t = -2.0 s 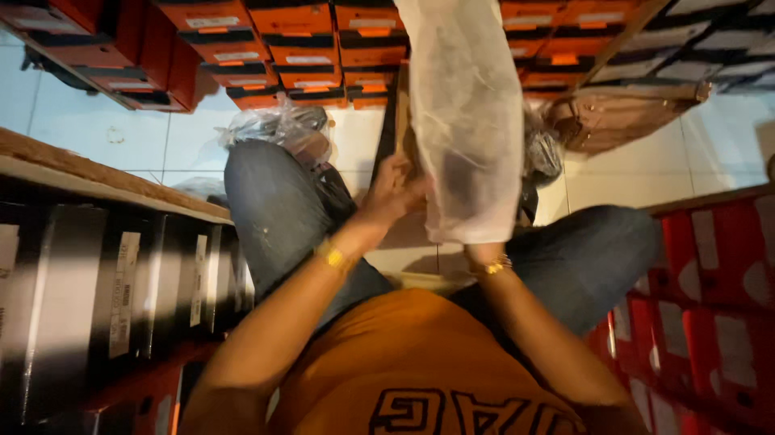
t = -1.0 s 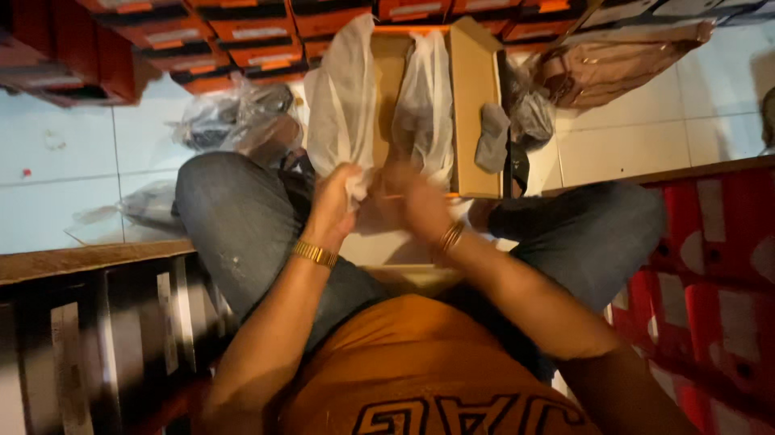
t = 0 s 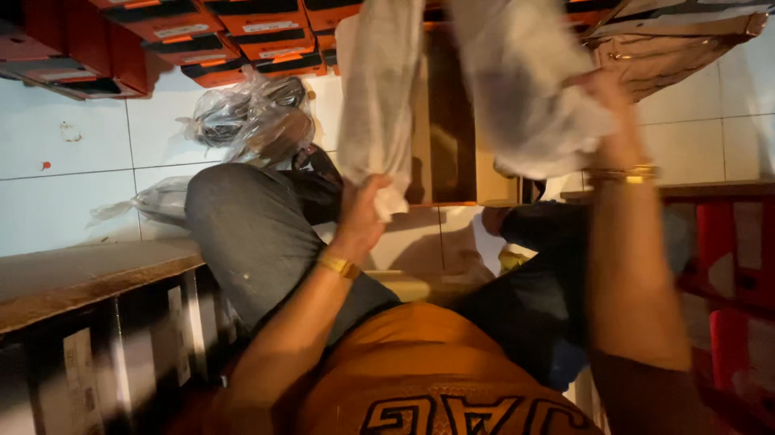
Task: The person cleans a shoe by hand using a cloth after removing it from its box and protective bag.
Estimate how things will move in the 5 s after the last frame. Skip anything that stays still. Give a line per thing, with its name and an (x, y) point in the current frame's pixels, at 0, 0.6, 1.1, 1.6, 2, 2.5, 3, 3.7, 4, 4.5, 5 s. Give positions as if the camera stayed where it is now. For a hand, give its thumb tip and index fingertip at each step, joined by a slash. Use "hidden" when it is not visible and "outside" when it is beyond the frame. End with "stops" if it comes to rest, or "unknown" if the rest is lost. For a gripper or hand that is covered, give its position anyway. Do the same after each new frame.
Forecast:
black suede loafer: (523, 85) (480, 94) (379, 113) (389, 146) (477, 183) (661, 103) (403, 89) (451, 41) (483, 131) (477, 128) (439, 73)
white translucent shoe bag: (523, 82) (493, 86) (364, 115) (371, 170) (451, 186) (394, 103) (367, 143) stops
shoe wrapped in a white bag: (379, 97) (421, 157) (415, 182) stops
grey cleaning cloth: (509, 144) (509, 144) (509, 144) (509, 144) (509, 144) (509, 144) (509, 144) (460, 124) outside (614, 22) (550, 94)
left hand: (390, 184)/(377, 171) (406, 127)/(385, 111) (286, 92)/(306, 63) (322, 104)/(353, 89) (302, 80)/(296, 88) (328, 75)/(287, 67) (386, 150)/(382, 108) (435, 154)/(427, 95) (460, 198)/(457, 135) (427, 168)/(448, 135) (389, 143)/(428, 127)
right hand: (571, 89)/(562, 85) (548, 138)/(531, 101) (536, 197)/(529, 193) (494, 239)/(482, 208) (570, 233)/(561, 213) (704, 219)/(706, 190) (517, 107)/(556, 67) (459, 176)/(474, 129) outside (584, 77)/outside (560, 84)/(527, 46)

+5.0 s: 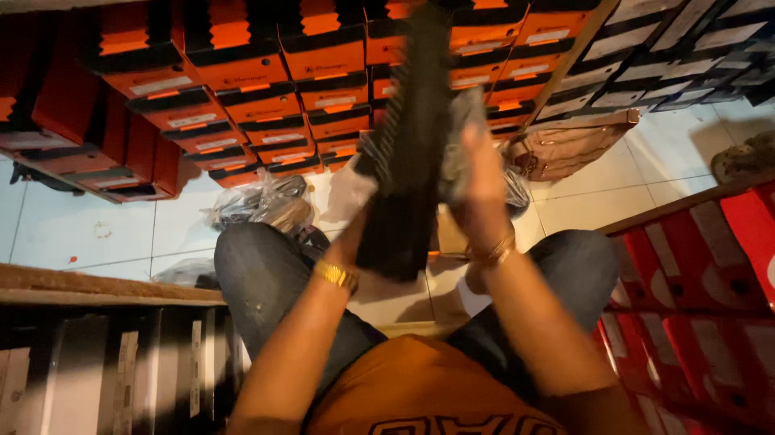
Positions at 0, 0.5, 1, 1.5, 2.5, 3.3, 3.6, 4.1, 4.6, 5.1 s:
black suede loafer: (406, 151) (404, 160) (415, 112) (407, 104) (397, 139) (406, 147) (370, 145) (381, 190) (362, 196) (369, 194)
grey cleaning cloth: (463, 139) (425, 91) (453, 198) (469, 142) (468, 163) (494, 238) (527, 135) (471, 196) (417, 185) (365, 146)
left hand: (375, 204)/(403, 189) (402, 168)/(434, 180) (418, 155)/(401, 132) (468, 198)/(449, 174) (391, 110)/(401, 96) (347, 158)/(353, 126) (415, 207)/(399, 170) (399, 232)/(399, 200) (370, 245)/(377, 222) (379, 222)/(381, 180)
right hand: (469, 134)/(450, 120) (436, 130)/(428, 91) (433, 199)/(451, 157) (464, 121)/(452, 111) (460, 189)/(475, 153) (536, 181)/(500, 176) (525, 141)/(539, 130) (493, 216)/(487, 192) (451, 225)/(425, 207) (416, 186)/(391, 165)

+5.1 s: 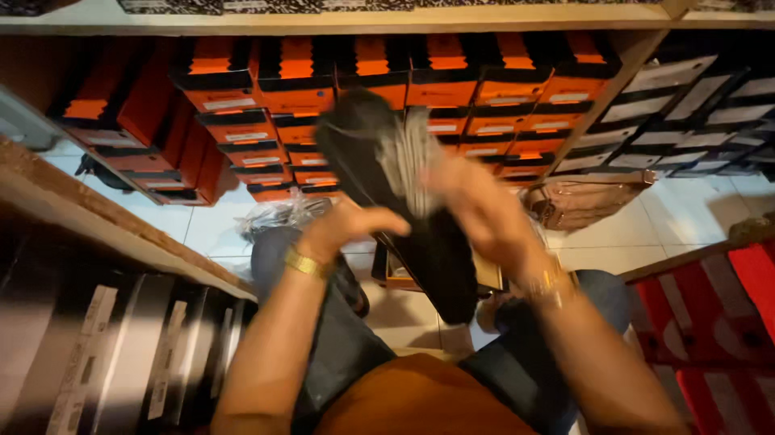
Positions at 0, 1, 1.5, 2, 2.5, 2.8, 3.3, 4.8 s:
black suede loafer: (400, 208) (424, 257) (421, 246) (392, 197) (367, 162) (391, 174) (429, 200) (399, 195)
grey cleaning cloth: (409, 160) (485, 69) (468, 81) (450, 129) (397, 191) (448, 192) (453, 159) (469, 232)
left hand: (405, 234)/(412, 197) (395, 246)/(423, 194) (400, 233)/(409, 201) (358, 169)/(378, 141) (351, 150)/(359, 141) (361, 161)/(368, 156) (396, 177)/(410, 165) (413, 212)/(420, 182)
right hand: (448, 198)/(429, 176) (504, 79)/(490, 49) (505, 107)/(470, 82) (483, 148)/(439, 111) (456, 236)/(409, 234) (482, 233)/(456, 221) (479, 164)/(473, 166) (467, 243)/(459, 219)

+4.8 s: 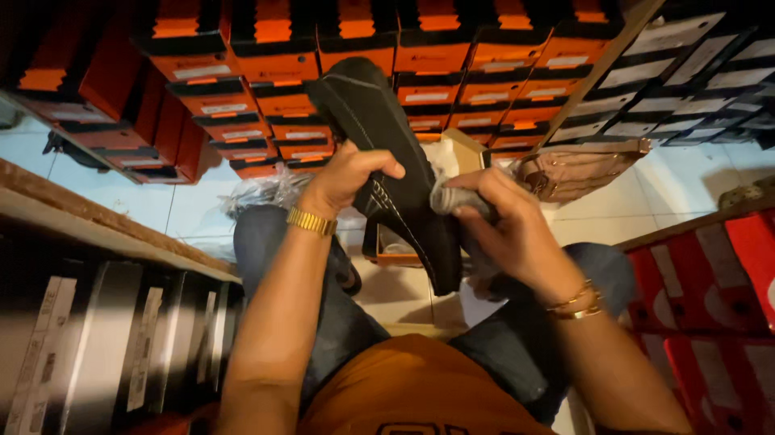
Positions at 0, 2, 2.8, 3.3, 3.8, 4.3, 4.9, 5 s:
black suede loafer: (387, 169) (335, 108) (427, 158) (509, 130) (533, 141) (496, 155) (508, 211) (505, 215)
white translucent shoe bag: (442, 160) (442, 160) (442, 160) (442, 160) (442, 160) (430, 157) (400, 146) (401, 140)
grey cleaning cloth: (460, 208) (530, 189) (479, 244) stops
left hand: (402, 187)/(409, 155) (293, 101)/(302, 87) (448, 175)/(428, 169) (482, 125)/(491, 90) (496, 140)/(486, 121) (420, 165)/(417, 161) (431, 154)/(431, 155) (450, 158)/(450, 165)
right hand: (458, 219)/(450, 194) (526, 193)/(532, 189) (518, 177)/(568, 126) (467, 197)/(514, 168) (533, 184)/(522, 179) (525, 190)/(519, 185) (591, 236)/(563, 226) (572, 229)/(548, 226)

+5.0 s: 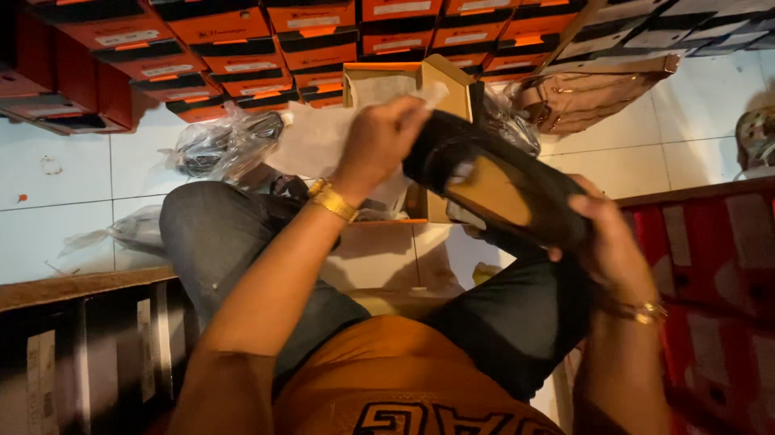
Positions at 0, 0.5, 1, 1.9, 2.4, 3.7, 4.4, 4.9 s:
black suede loafer: (496, 184) (429, 195) (394, 170) (411, 124) (401, 103) (390, 101) (370, 105) (367, 207)
white translucent shoe bag: (333, 139) (293, 141) (329, 156) (400, 99) (367, 117) (370, 109) (331, 45) (234, 300)
small white sachet: (555, 171) (555, 171) (555, 171) (555, 171) hidden (535, 138) hidden hidden
left hand: (427, 114)/(429, 119) (430, 122)/(426, 118) (466, 174)/(472, 169) (453, 133)/(452, 138) (421, 112)/(421, 120) (436, 126)/(438, 130) (443, 69)/(451, 94) (475, 77)/(476, 88)
right hand: (578, 207)/(547, 196) (485, 222)/(473, 195) (468, 188)/(443, 204) (572, 116)/(572, 112) (547, 188)/(558, 166) (525, 142)/(536, 140) (472, 216)/(459, 152) (423, 228)/(444, 149)

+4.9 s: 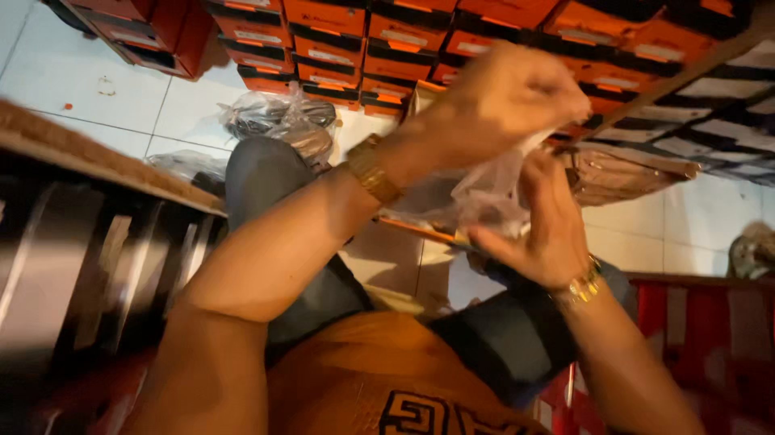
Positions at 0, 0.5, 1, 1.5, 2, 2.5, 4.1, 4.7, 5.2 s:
black suede loafer: (448, 193) (454, 209) (443, 206) (457, 193) (431, 176) hidden (557, 148) (609, 157) (553, 152)
white translucent shoe bag: (472, 187) (512, 169) (461, 188) (470, 178) (449, 160) (471, 147) (557, 148) (608, 161) (553, 156)
shoe wrapped in a white bag: (446, 115) (446, 115) (446, 115) (446, 115) (446, 115) (446, 115) (423, 184) (422, 156) (410, 148)
left hand: (590, 110)/(579, 122) (511, 226)/(561, 133) (455, 138)/(457, 136) (449, 130)/(450, 124) (495, 86)/(478, 105) (485, 190)/(482, 134) (505, 89)/(523, 96) (434, 182)/(419, 158) (421, 178)/(404, 154)
right hand: (473, 233)/(519, 168) (494, 212)/(532, 177) (509, 240)/(531, 211) (530, 193)/(566, 182) (488, 166)/(500, 111) unknown

